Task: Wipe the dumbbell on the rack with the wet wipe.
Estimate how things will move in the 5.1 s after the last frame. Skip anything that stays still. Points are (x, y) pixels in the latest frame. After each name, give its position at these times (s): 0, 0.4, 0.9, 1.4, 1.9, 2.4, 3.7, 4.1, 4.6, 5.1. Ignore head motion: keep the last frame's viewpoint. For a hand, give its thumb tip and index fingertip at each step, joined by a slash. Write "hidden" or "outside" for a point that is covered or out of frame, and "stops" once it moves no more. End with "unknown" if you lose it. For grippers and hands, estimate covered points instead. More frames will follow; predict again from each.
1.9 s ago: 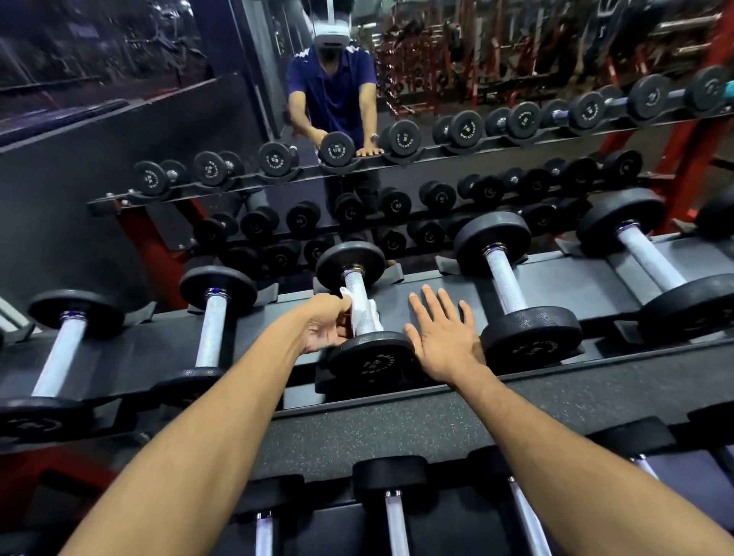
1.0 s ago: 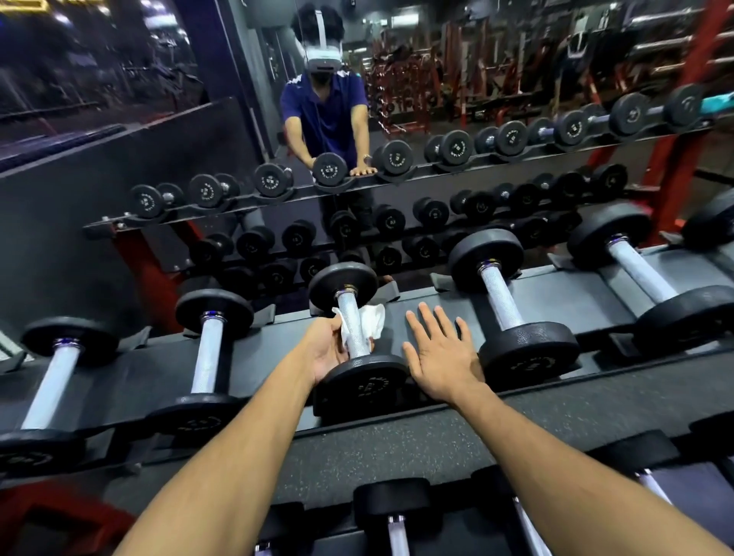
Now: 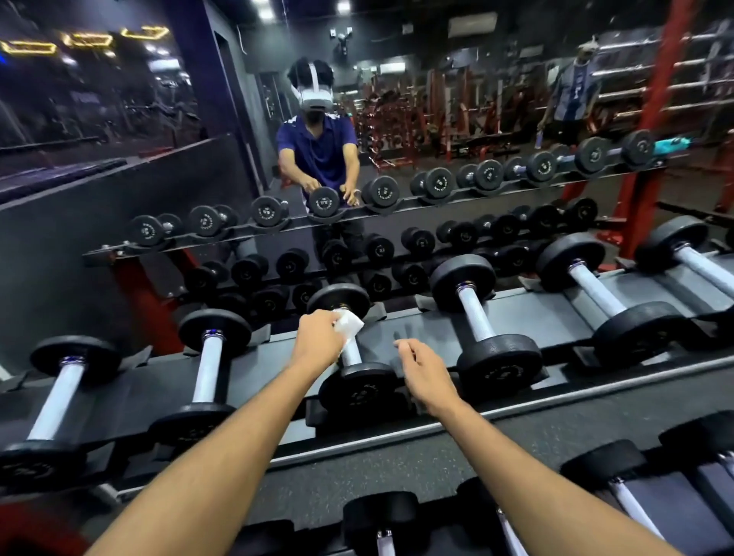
white wet wipe: (347, 323) (352, 328) (359, 350) (271, 379) (159, 415) (152, 361) (215, 374) (218, 378) (215, 365) (213, 376)
left hand: (336, 337)/(334, 338) (355, 346)/(361, 354) (352, 359)/(359, 357) (248, 377)/(261, 382) (130, 403)/(150, 425) (136, 362)/(152, 371) (211, 381)/(217, 384) (211, 394)/(216, 397) (211, 377)/(224, 377) (204, 398)/(215, 397)
right hand: (401, 346)/(396, 354) (378, 353)/(382, 388) (373, 359)/(373, 385) (347, 407)/(386, 366) (281, 420)/(314, 367) (193, 412)/(225, 383) (179, 409)/(206, 412) (178, 408)/(208, 409) (189, 403)/(231, 395) (185, 403)/(226, 399)

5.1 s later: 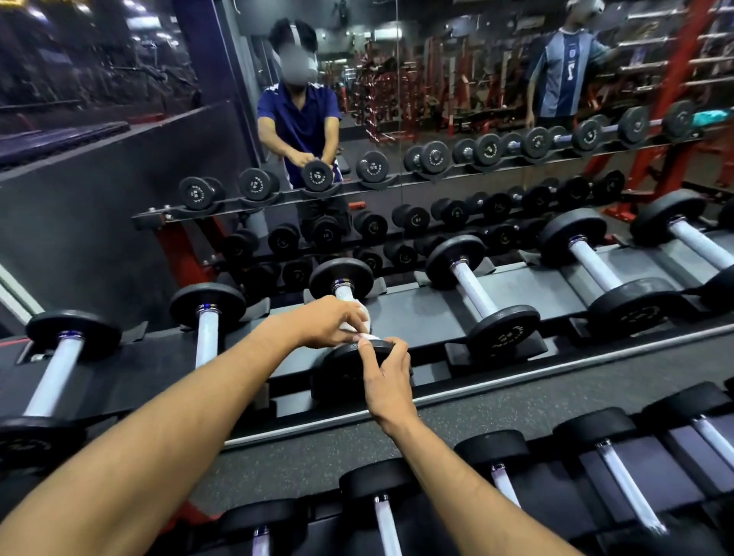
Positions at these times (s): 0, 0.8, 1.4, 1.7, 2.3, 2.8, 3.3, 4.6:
white wet wipe: (360, 320) (354, 316) (346, 311) (348, 331) (347, 312) (357, 321) (361, 317) (348, 333)
left hand: (357, 340)/(362, 340) (345, 321)/(341, 322) (348, 324)/(334, 324) (339, 347)/(329, 339) (337, 329)/(347, 316) (337, 323)/(344, 308) (339, 313)/(351, 312) (341, 335)/(348, 332)
right hand: (361, 340)/(381, 340) (361, 338)/(379, 326) (363, 338)/(383, 327) (361, 338)/(381, 330) (361, 341)/(383, 324) (360, 343)/(368, 325) (342, 364)/(374, 315) (345, 362)/(376, 319)

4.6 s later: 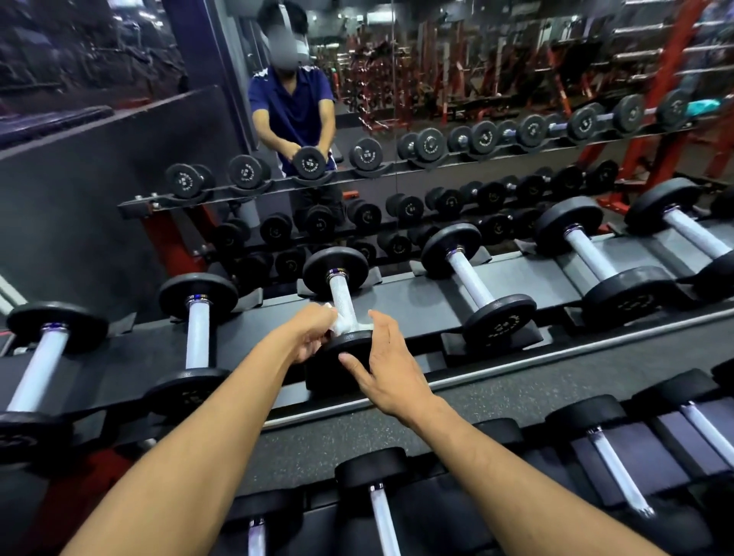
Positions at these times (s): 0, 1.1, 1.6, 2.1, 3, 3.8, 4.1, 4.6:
white wet wipe: (343, 323) (347, 284) (335, 322) (268, 321) (174, 312) (204, 342) (208, 349) (222, 350)
left hand: (337, 325)/(343, 323) (360, 308)/(359, 309) (331, 321)/(338, 338) (244, 307)/(255, 331) (167, 313)/(181, 320) (204, 345)/(209, 342) (209, 352)/(212, 353) (215, 355)/(212, 362)
right hand: (341, 353)/(372, 309) (344, 354)/(367, 312) (344, 354)/(369, 318) (339, 356)/(370, 319) (177, 398)/(207, 356) (162, 370)/(213, 362) (157, 370)/(211, 362) (157, 372)/(205, 365)

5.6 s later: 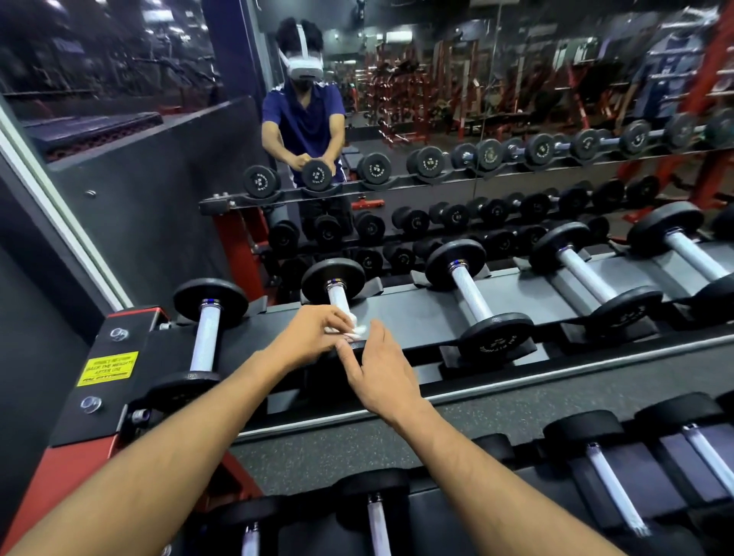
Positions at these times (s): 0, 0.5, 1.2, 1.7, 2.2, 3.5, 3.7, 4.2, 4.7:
white wet wipe: (345, 332) (339, 330) (333, 308) (332, 305) (335, 314) (360, 325) (363, 317) (363, 324) (355, 315)
left hand: (351, 344)/(350, 337) (342, 328)/(332, 338) (338, 311)/(322, 314) (334, 298)/(330, 307) (330, 310)/(340, 307) (358, 327)/(347, 333) (363, 313)/(342, 321) (366, 322)/(336, 328) (343, 325)/(346, 328)
right hand: (340, 340)/(373, 324) (340, 341)/(374, 323) (342, 340)/(371, 328) (342, 341)/(368, 335) (342, 341)/(368, 332) (340, 341)/(364, 331) (341, 342)/(363, 332) (340, 341)/(365, 331) (342, 341)/(366, 340)

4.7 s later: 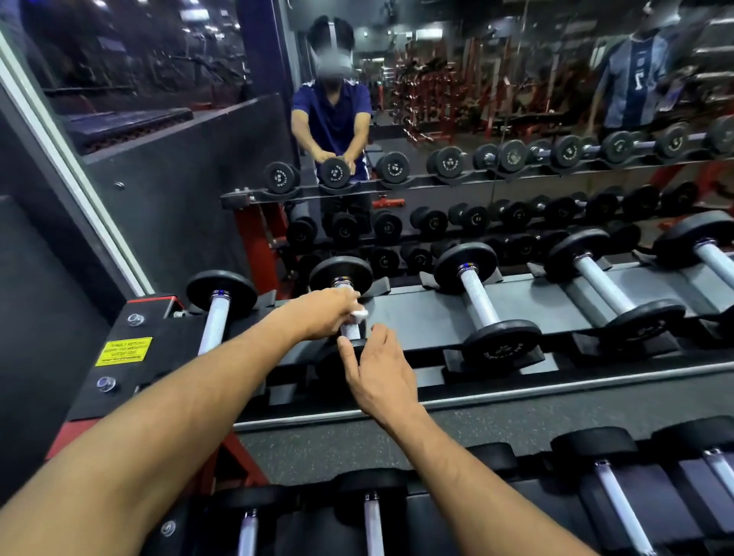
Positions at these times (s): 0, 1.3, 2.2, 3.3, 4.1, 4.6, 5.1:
white wet wipe: (359, 312) (202, 321) (215, 329) (216, 321) (224, 322) (224, 318) (219, 348)
left hand: (347, 321)/(350, 325) (180, 329)/(200, 326) (202, 340)/(200, 340) (213, 326)/(218, 334) (211, 334)/(227, 329) (212, 328)/(226, 326) (208, 351)/(226, 351)
right hand: (342, 337)/(368, 338) (286, 360)/(296, 350) (265, 371)/(278, 346) (206, 358)/(216, 382) (239, 389)/(224, 380) stops

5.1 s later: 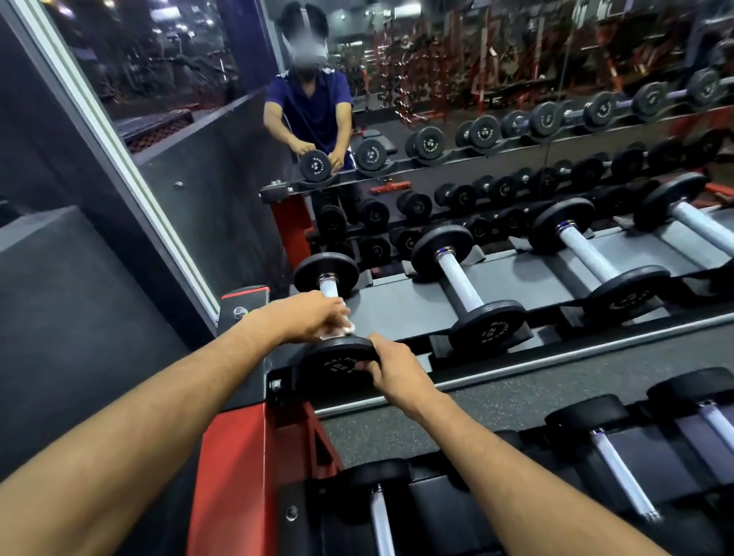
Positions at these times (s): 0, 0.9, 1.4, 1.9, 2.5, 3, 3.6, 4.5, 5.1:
white wet wipe: (341, 328) (337, 302) (326, 310) (336, 313) (338, 324) (336, 320) (328, 321) hidden hidden
left hand: (334, 331)/(346, 331) (333, 311)/(330, 306) (328, 312)/(309, 313) (328, 316)/(322, 316) (325, 318)/(344, 322) (324, 317)/(346, 321) (334, 318)/(326, 342) (354, 320)/(336, 321) (353, 331)/(338, 326)

